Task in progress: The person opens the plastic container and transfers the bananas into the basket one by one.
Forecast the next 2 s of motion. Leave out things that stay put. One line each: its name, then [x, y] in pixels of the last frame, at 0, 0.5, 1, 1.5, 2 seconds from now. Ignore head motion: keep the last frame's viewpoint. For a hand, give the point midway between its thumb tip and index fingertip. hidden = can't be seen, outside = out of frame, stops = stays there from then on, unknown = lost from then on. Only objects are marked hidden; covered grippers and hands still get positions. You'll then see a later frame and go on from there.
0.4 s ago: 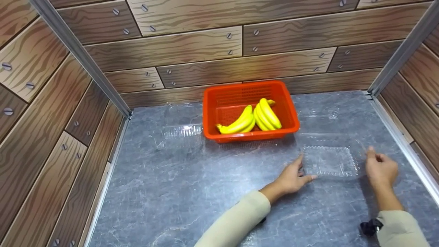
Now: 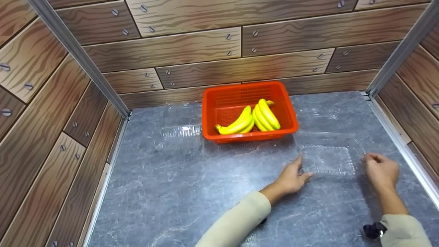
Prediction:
clear plastic clamshell container: [324, 145] [320, 137] [314, 129] [312, 124] [312, 123]
left hand: [310, 165] [307, 160] [303, 151] stops
right hand: [367, 158] [364, 153] [355, 147] [352, 141] [354, 140]

